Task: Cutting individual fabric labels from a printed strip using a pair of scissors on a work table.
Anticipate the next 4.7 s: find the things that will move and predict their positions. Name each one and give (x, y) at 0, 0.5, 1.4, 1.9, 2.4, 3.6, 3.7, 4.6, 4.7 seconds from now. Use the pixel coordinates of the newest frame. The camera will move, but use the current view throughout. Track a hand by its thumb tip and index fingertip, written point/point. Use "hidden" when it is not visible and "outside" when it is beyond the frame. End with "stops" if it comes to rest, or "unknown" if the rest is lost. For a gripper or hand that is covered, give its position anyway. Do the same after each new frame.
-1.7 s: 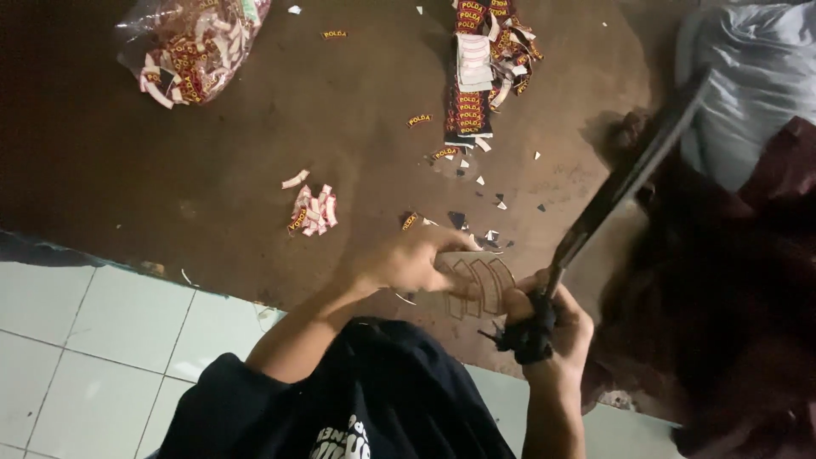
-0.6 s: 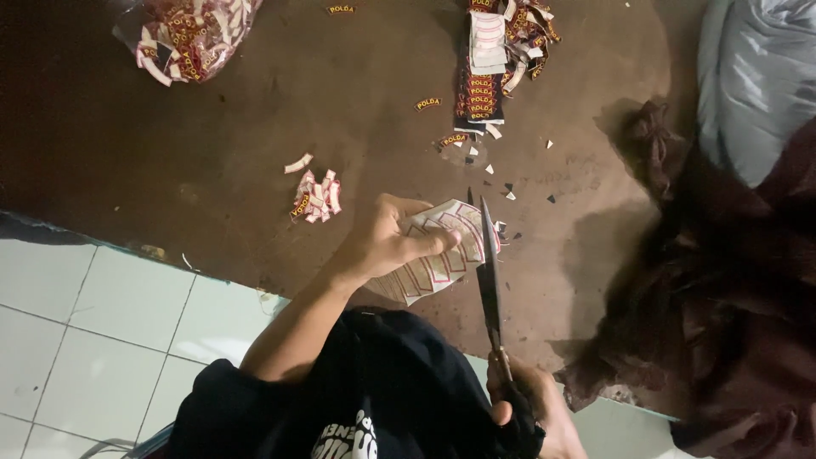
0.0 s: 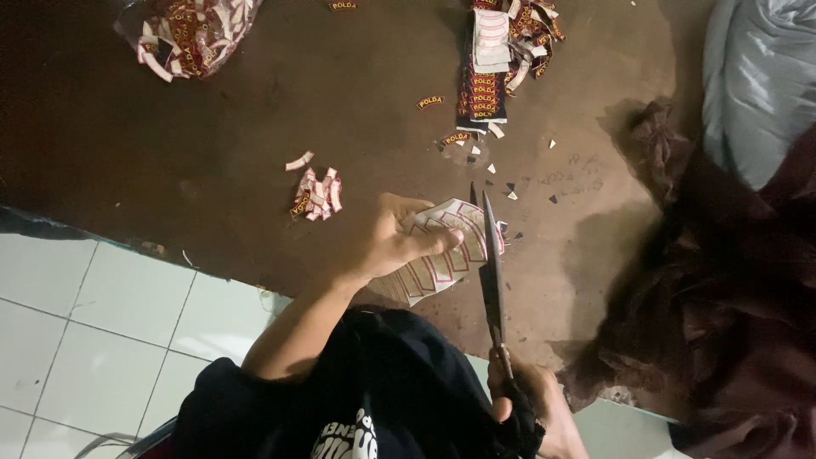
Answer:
large black-handled scissors: (495, 324) (497, 323) (503, 325) (504, 318) (506, 315) (506, 318) (507, 318) (576, 232) (584, 231)
white-backed fabric label strip with red outlines: (437, 255) (438, 252) (430, 256) (442, 275) (439, 276) (441, 289) (442, 289) (453, 289) (462, 288)
left hand: (460, 239)/(448, 250) (460, 234)/(454, 240) (449, 235)/(411, 245) (472, 252)/(473, 260) (469, 256)/(452, 269) (475, 274)/(466, 277) (474, 273)/(459, 278) (483, 302)/(468, 277) (479, 302)/(473, 287)
right hand: (499, 400)/(503, 397) (500, 395)/(498, 394) (494, 380)/(524, 394) (507, 395)/(518, 391) (503, 391)/(516, 390) (505, 396)/(519, 391) (500, 390)/(516, 390) (509, 301)/(514, 315) (513, 295)/(516, 309)

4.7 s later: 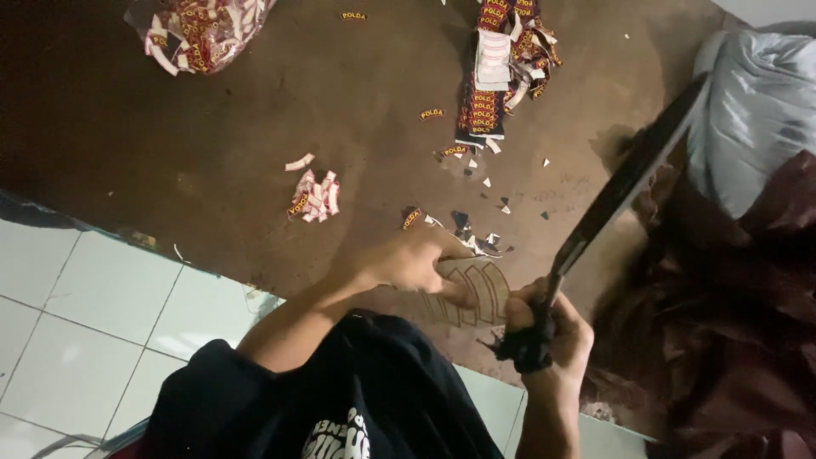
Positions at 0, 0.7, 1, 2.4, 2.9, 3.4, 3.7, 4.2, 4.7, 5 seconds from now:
large black-handled scissors: (579, 242) (504, 316) stops
white-backed fabric label strip with red outlines: (459, 292) (446, 246) (439, 247) (436, 251) (441, 249) (440, 252) (437, 253) (439, 260) (446, 261) (446, 263)
left hand: (475, 307)/(469, 292) (471, 235)/(435, 244) (473, 236)/(478, 231) (454, 243)/(455, 237) (461, 237)/(464, 236) (465, 239)/(471, 235) (470, 240)/(476, 239) (478, 238)/(449, 248) (473, 242)/(473, 242) (474, 242)/(479, 246)
right hand: (509, 301)/(511, 315) (512, 390)/(506, 394) (516, 387)/(511, 393) (493, 380)/(512, 388) (508, 388)/(513, 389) (495, 379)/(504, 380) (486, 378)/(508, 382) (517, 395)/(506, 395) (508, 388)/(508, 390) (512, 390)/(505, 389)

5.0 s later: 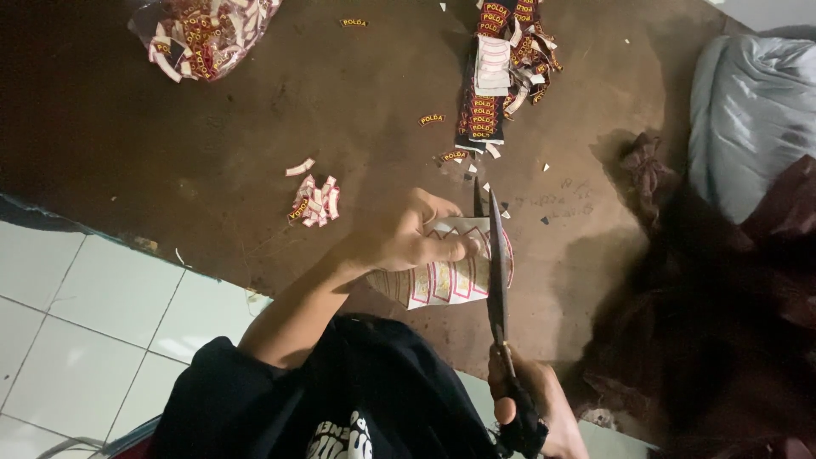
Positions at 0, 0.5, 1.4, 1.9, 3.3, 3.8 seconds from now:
large black-handled scissors: (498, 320) (499, 320) (499, 320) (497, 319) (504, 318) (506, 299)
left hand: (468, 250)/(473, 253) (467, 255)/(451, 261) (468, 256)/(453, 259) (471, 252)/(467, 259) (461, 271)/(410, 232) (474, 238)/(492, 223)
right hand: (506, 399)/(501, 397) (493, 394)/(506, 396) (486, 389)/(511, 394) (507, 398)/(511, 396) (489, 378)/(508, 389) (501, 381)/(507, 376)

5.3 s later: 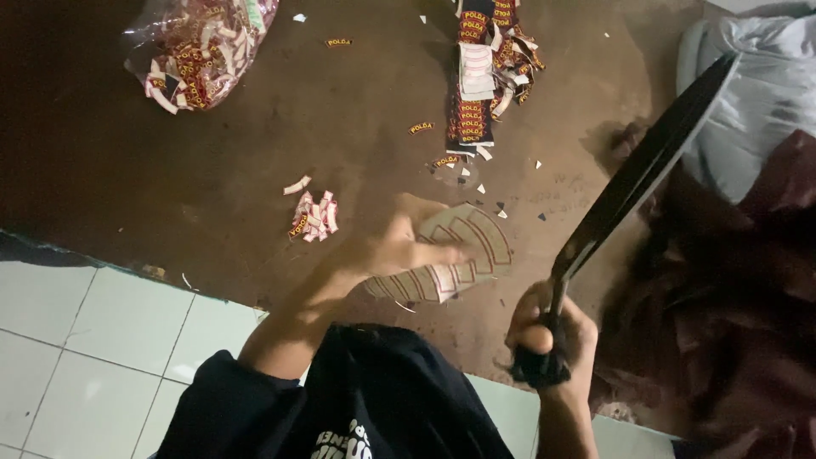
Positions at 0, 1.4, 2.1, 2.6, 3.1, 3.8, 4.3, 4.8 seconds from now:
large black-handled scissors: (583, 242) (494, 314) (494, 314) (495, 313) (498, 313) (495, 312) (499, 311) (502, 313)
white-backed fabric label strip with red outlines: (442, 256) (425, 242) (424, 242) (425, 242) (426, 243) (427, 244) (424, 247) (425, 251)
left hand: (466, 259)/(472, 244) (454, 230)/(397, 240) (451, 230)/(399, 241) (455, 232)/(450, 235) (453, 236)/(457, 227) (455, 237)/(468, 216) (452, 237)/(434, 240) (447, 230)/(424, 241)
right hand: (533, 336)/(524, 340) (503, 398)/(512, 394) (507, 395)/(510, 393) (510, 396)/(513, 395) (502, 390)/(509, 386) (507, 394)/(509, 394) (501, 390)/(513, 388) (499, 384)/(518, 386)

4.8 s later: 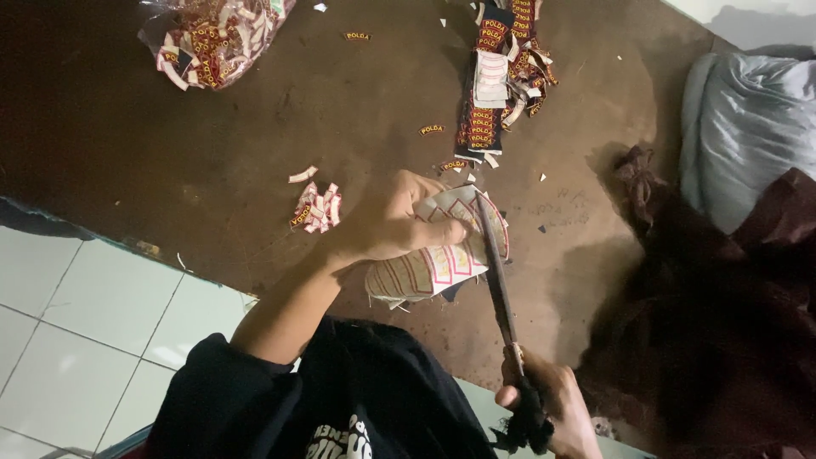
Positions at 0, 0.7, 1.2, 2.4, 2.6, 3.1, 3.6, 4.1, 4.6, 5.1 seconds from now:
large black-handled scissors: (504, 321) (504, 315) (503, 317) (508, 316) (510, 318) (513, 317) (511, 317) (515, 315) (565, 249) (617, 227)
white-backed fabric label strip with red outlines: (439, 252) (444, 271) (437, 273) (446, 280) (446, 281) (452, 283) (452, 284) (452, 284) (461, 286) (484, 265)
left hand: (463, 234)/(438, 243) (472, 258)/(465, 262) (472, 258)/(473, 264) (471, 267)/(445, 270) (472, 259)/(458, 272) (473, 262)/(471, 269) (474, 259)/(467, 266) (484, 260)/(485, 267) (503, 272)/(509, 262) (439, 284)/(491, 190)
right hand: (498, 391)/(513, 395) (504, 394)/(511, 391) (499, 392)/(517, 392) (501, 393)/(515, 393) (502, 390)/(525, 391) (518, 402)/(520, 393) (514, 400)/(522, 391) (501, 387)/(521, 386) (511, 315)/(509, 327) (537, 293)/(540, 305)

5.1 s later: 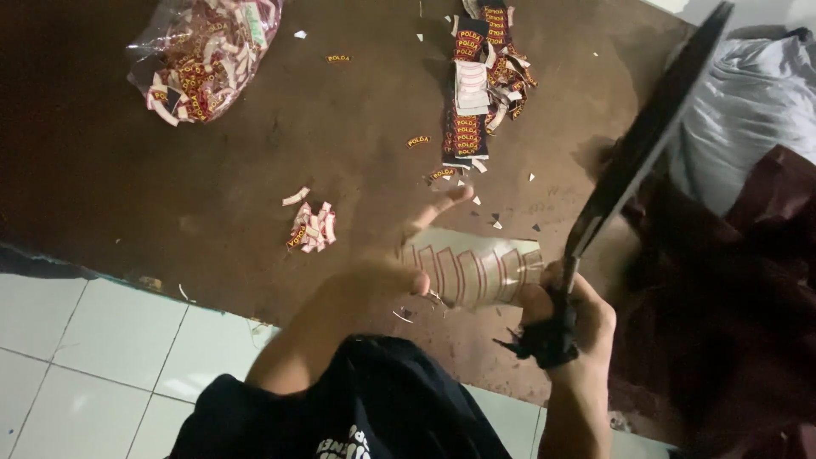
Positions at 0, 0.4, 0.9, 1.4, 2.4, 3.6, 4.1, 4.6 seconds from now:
large black-handled scissors: (592, 219) (572, 211) (533, 271) (499, 304) (501, 303) (512, 291) stops
white-backed fabric label strip with red outlines: (469, 268) (478, 271) (443, 213) (453, 208) (469, 209) (475, 216) (472, 221) (477, 231)
left hand: (424, 290)/(471, 195) (463, 283)/(454, 248) (452, 217)/(432, 212) (460, 217)/(423, 207) (487, 237)/(443, 227) (492, 233)/(463, 204) (492, 226)/(469, 211) (498, 243)/(476, 213)
right hand: (523, 291)/(528, 302) (503, 284)/(514, 292) (540, 373)/(495, 348) (500, 390)/(498, 383) (507, 385)/(502, 379) (504, 370)/(509, 369) (493, 363)/(512, 373) (509, 377)/(515, 374)

